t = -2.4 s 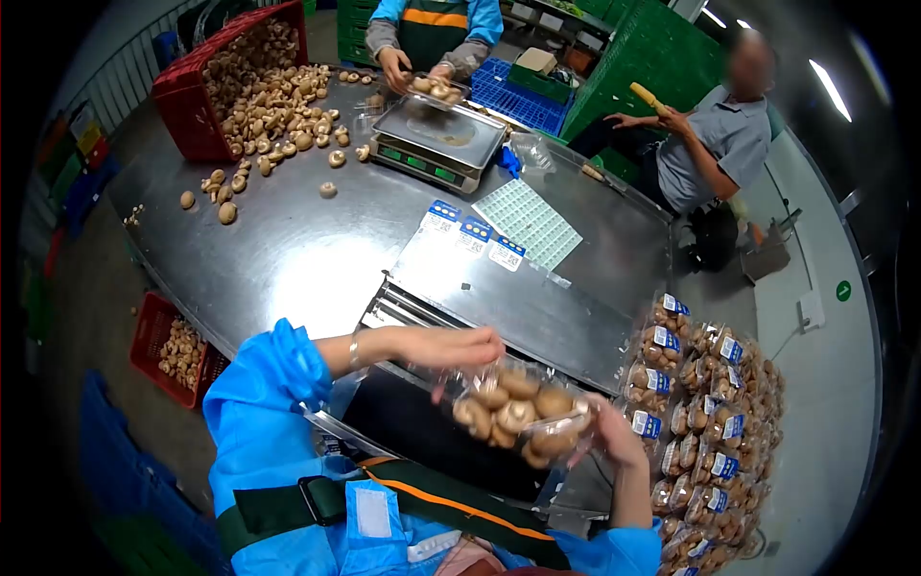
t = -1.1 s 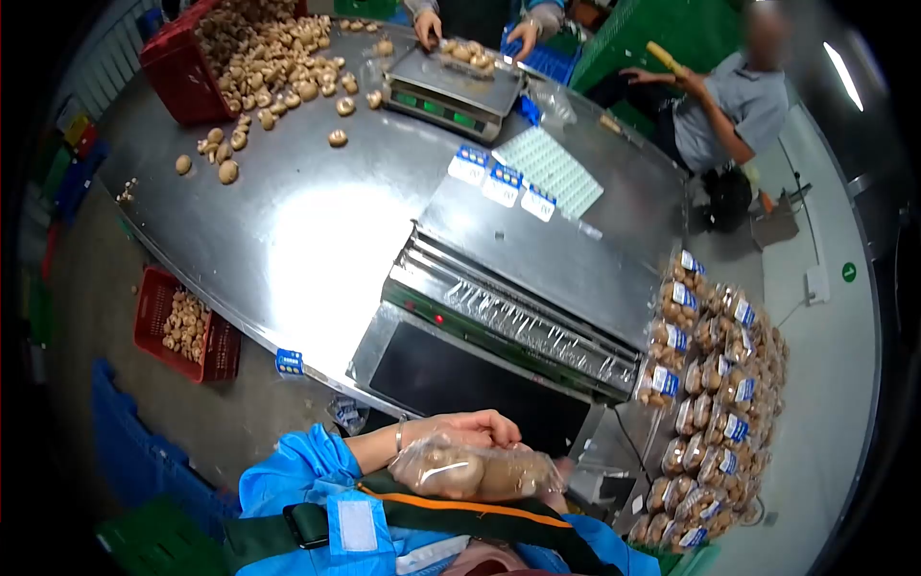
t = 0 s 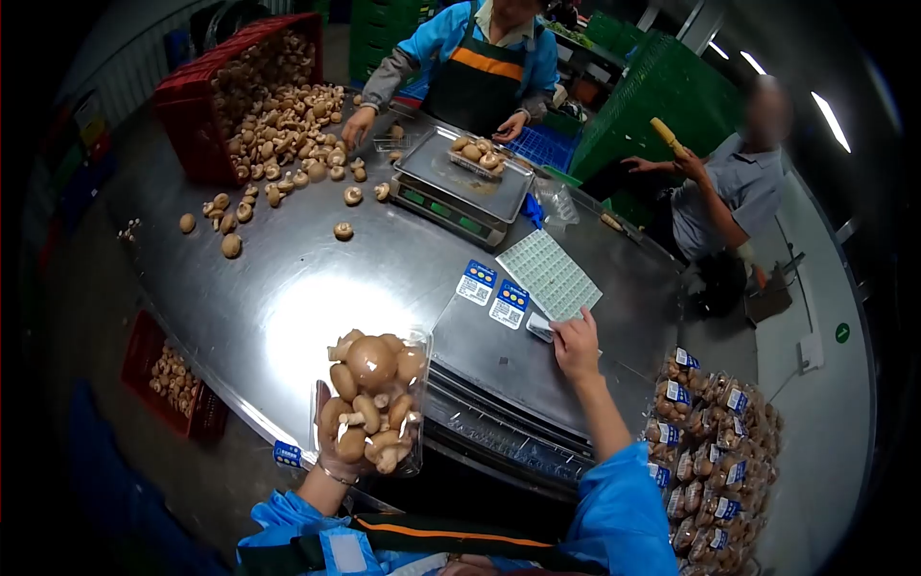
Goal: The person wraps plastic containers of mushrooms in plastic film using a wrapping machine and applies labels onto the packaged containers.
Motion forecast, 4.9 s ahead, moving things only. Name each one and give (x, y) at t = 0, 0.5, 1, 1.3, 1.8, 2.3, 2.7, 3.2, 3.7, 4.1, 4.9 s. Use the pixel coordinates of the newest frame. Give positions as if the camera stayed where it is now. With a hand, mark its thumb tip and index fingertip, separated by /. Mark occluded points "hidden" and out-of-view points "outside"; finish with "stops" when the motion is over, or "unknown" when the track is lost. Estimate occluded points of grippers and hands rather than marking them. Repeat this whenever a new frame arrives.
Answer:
clear container of mushrooms: (371, 400) (437, 412) (512, 461) (613, 494) (641, 514) stops
blue and white label: (544, 327) (569, 490) (509, 468) (608, 505) (644, 510) stops
strip of blue labels: (288, 454) (288, 454) (288, 454) (288, 454) (288, 454) (288, 454) (288, 454) (288, 454) (288, 454) (288, 454) outside
left hand: (314, 380)/(380, 367) (378, 391)/(448, 389) (475, 449)/(537, 454) (608, 484)/(608, 486) (637, 502)/(645, 489) (545, 452)/(553, 439) (357, 326)/(363, 315) (346, 295)/(346, 283) (233, 353)/(243, 365) (261, 455)/(255, 448) outside
right hand: (563, 330)/(560, 323) (555, 488)/(562, 474) outside/(480, 558) (627, 511)/(612, 498) (644, 529)/(636, 525) (646, 520)/(640, 519) (695, 444)/(695, 439) (587, 326)/(586, 326) (611, 336)/(610, 330) (557, 437)/(555, 429) outside

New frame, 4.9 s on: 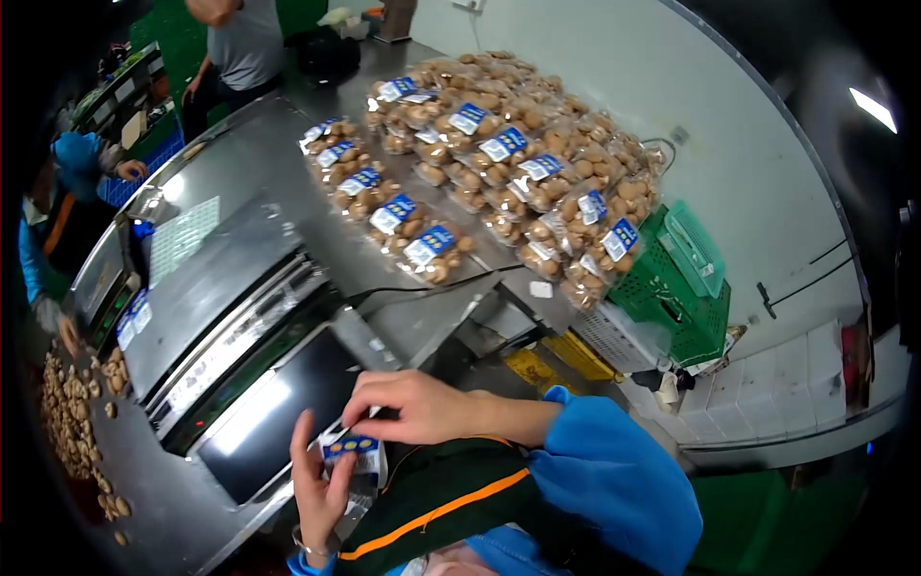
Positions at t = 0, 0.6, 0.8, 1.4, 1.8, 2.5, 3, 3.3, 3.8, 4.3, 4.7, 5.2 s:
strip of blue labels: (353, 454) (507, 277) (523, 200) (551, 257) (595, 255) (561, 245) (508, 221) (498, 229) (532, 229) (495, 210) (524, 186) (452, 200)
blue and white label: hidden (659, 133) (623, 149) (599, 163) stops
blue and white label: hidden hidden hidden hidden (605, 279) (618, 229) (627, 226) stops
blue and white label: hidden hidden hidden hidden hidden hidden hidden hidden (561, 116) (519, 113) stops
blue and white label: hidden hidden hidden hidden hidden hidden hidden hidden hidden hidden (522, 130) (482, 90)
left hand: (351, 460)/(311, 420) (538, 238)/(536, 235) (609, 126)/(546, 91) (590, 166)/(584, 160) (624, 196)/(613, 197) (597, 165)/(594, 156) (545, 158)/(519, 146) (531, 154)/(530, 149) (538, 175)/(532, 185) (501, 137)/(497, 127) (526, 128)/(518, 135) (478, 122)/(446, 110)
right hand: (366, 433)/(352, 422) (676, 126)/(674, 124) (636, 146)/(635, 141) (608, 163)/(615, 143) (642, 162)/(640, 154) (633, 177)/(643, 159) (573, 119)/(570, 116) (560, 139)/(570, 119) (568, 96)/(565, 93) (523, 111)/(530, 93) (533, 112)/(522, 102) (484, 84)/(491, 79)

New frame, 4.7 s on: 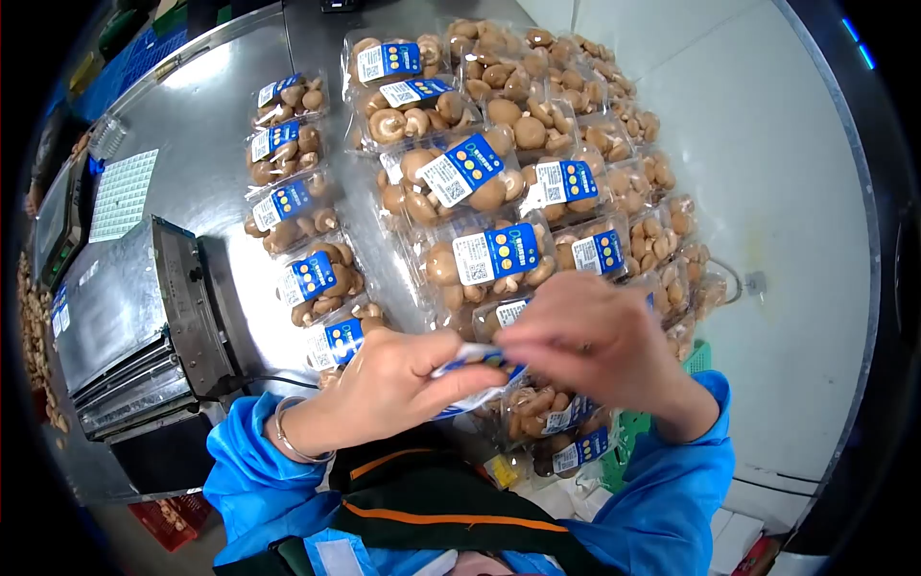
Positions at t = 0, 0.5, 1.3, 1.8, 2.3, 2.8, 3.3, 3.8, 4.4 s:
strip of blue labels: (472, 377) (337, 333) (296, 207) (318, 266) (337, 235) (243, 148) (308, 151) (331, 197) (376, 101)
blue and white label: (486, 356) (528, 109) stops
blue and white label: hidden hidden (538, 50) (512, 63) stops
blue and white label: hidden hidden hidden hidden outside (480, 23) stops
blue and white label: hidden hidden hidden hidden hidden hidden hidden outside (552, 41)
left hand: (485, 383)/(471, 365) (353, 368)/(326, 253) (286, 215)/(298, 187) (301, 224)/(298, 157) (329, 203)/(346, 215) (226, 170)/(230, 124) (287, 161)/(305, 124) (327, 187)/(331, 206) (360, 86)/(353, 81)
right hand: (531, 347)/(516, 313) (535, 100)/(551, 95) (549, 47)/(548, 43) (514, 73)/(520, 71) outside (486, 18)/(491, 22) (393, 28)/(364, 11) outside (552, 42)/(574, 38)

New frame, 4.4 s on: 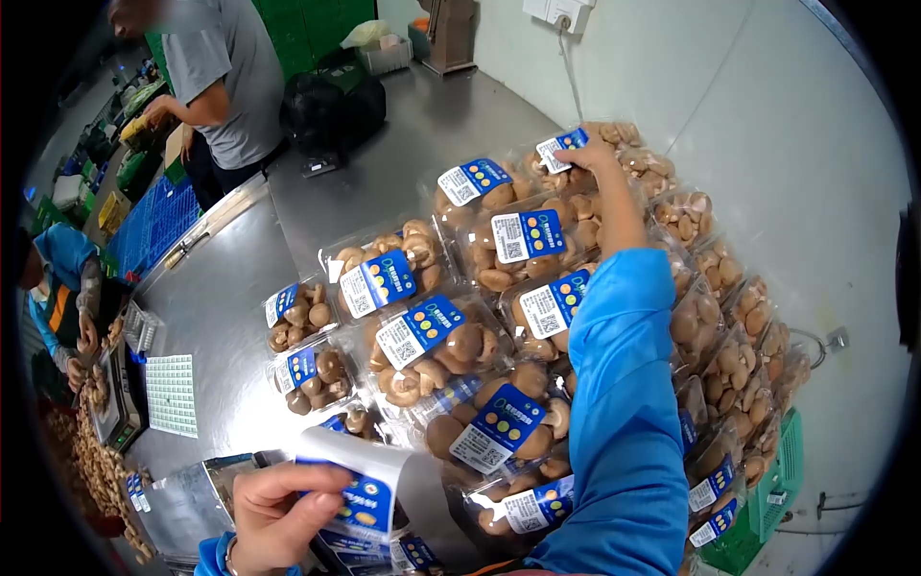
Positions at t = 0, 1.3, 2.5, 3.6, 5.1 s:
strip of blue labels: (353, 501) outside outside outside outside
left hand: (326, 503)/(319, 465) outside/(400, 529) outside outside outside
right hand: (562, 151)/(585, 132) (637, 220)/(648, 201) outside/(696, 528) unknown

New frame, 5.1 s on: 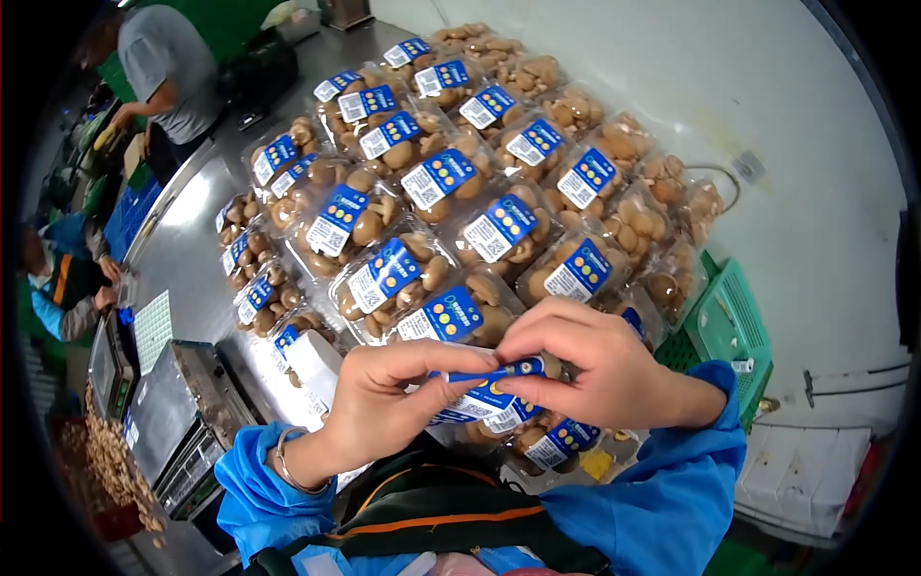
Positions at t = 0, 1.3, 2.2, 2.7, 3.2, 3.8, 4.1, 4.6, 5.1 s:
strip of blue labels: (468, 392) (380, 315) (541, 422) (423, 301) (421, 501) outside outside (764, 350) (760, 347)
blue and white label: (504, 370) (701, 134) (634, 216) stops
blue and white label: hidden hidden (568, 414) (689, 272) (685, 274) stops
blue and white label: hidden hidden hidden hidden hidden (759, 356) (804, 230) (699, 207) (741, 203)
left hand: (468, 386)/(484, 358) (383, 362)/(378, 290) (540, 437)/(538, 406) (399, 332)/(338, 223) (410, 495)/(417, 443) outside outside (778, 354)/(756, 302) (764, 344)/(751, 317)
right hand: (519, 392)/(515, 359) (719, 136)/(722, 120) (571, 441)/(569, 403) (691, 269)/(700, 253) (644, 347)/(653, 279) (813, 434)/(823, 407) (821, 257)/(819, 240) (716, 209)/(718, 197) (764, 205)/(762, 197)

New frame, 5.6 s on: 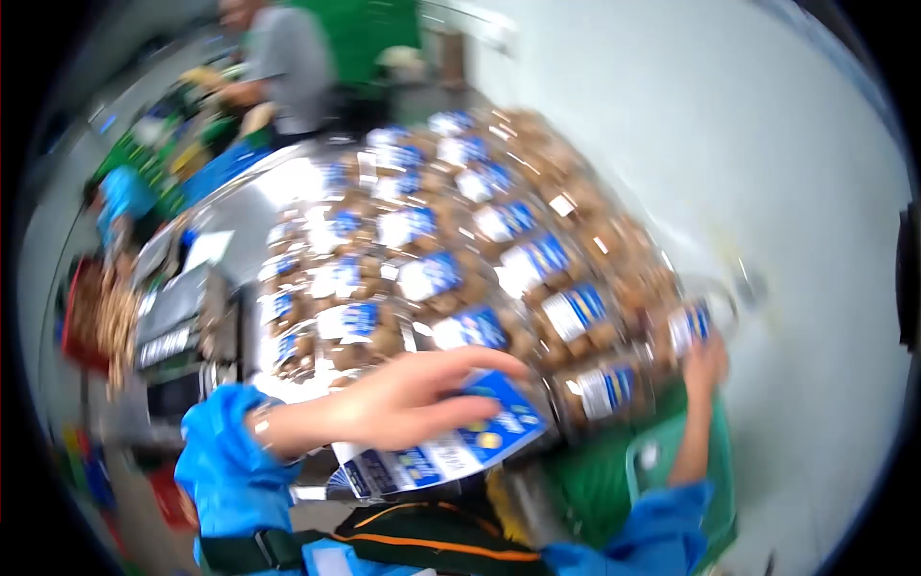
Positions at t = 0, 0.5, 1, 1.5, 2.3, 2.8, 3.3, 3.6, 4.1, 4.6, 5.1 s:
strip of blue labels: (460, 432) (368, 412) (359, 290) (349, 382) (354, 272) (425, 303) (390, 259) (369, 239) (397, 271) (347, 244) (328, 269)
blue and white label: hidden (517, 325) (653, 271) (583, 301) (641, 271) stops
blue and white label: hidden hidden hidden hidden (632, 210) (617, 213) (598, 218) (598, 218) (598, 218) hidden hidden
blue and white label: hidden hidden hidden hidden hidden hidden (582, 149) (580, 195) stops
blue and white label: hidden hidden hidden hidden hidden hidden hidden hidden (422, 244) (542, 137) (539, 155)
left hand: (489, 414)/(510, 373) (365, 415)/(369, 419) (354, 293)/(364, 224) (393, 324)/(404, 304) (365, 268)/(360, 201) (431, 290)/(441, 270) (383, 262)/(387, 265) (371, 247)/(371, 207) (405, 252)/(400, 247) (330, 236)/(326, 217) (316, 278)/(327, 262)
right hand: (694, 338)/(713, 329) (604, 289)/(610, 274) (664, 263)/(666, 264) (583, 260)/(584, 241) (649, 203)/(650, 203) (575, 212)/(580, 183) (591, 139)/(595, 139) (583, 186)/(603, 178) (418, 265)/(402, 230) (546, 133)/(552, 130) (544, 157)/(548, 143)

